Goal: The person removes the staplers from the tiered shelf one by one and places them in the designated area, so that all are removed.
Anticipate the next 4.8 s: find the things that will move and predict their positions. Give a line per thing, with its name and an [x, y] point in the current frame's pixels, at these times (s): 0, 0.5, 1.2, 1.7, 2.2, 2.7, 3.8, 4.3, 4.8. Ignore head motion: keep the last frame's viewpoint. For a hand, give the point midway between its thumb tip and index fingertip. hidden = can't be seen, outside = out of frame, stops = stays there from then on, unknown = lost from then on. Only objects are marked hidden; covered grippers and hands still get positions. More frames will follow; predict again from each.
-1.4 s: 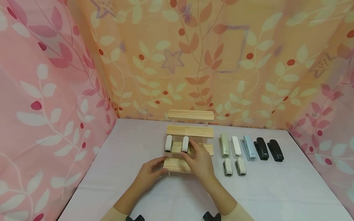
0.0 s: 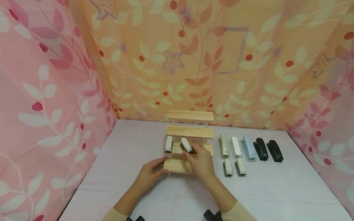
small white stapler: [186, 145] [189, 144] [206, 145] [228, 145] [245, 149] [254, 151] [258, 164] [258, 165] [257, 167]
right hand: [184, 147] [187, 147] [206, 147] [229, 148] [246, 153] [256, 154] [258, 165] [258, 167] [257, 171]

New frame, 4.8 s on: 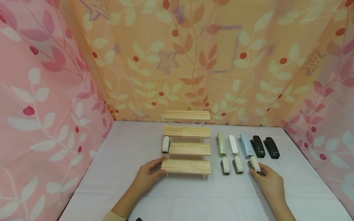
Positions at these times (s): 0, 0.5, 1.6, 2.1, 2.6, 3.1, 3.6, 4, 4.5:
right hand: [254, 168] [253, 169] [233, 144] [199, 140] [174, 143] [167, 145] stops

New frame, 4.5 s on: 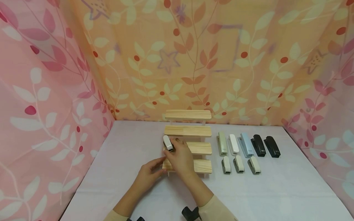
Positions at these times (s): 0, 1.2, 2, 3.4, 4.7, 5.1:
small white stapler: [168, 143] [186, 141] [226, 140] [270, 148] [270, 161] [269, 162]
right hand: [166, 145] [185, 143] [228, 143] [273, 151] [272, 163] [271, 163]

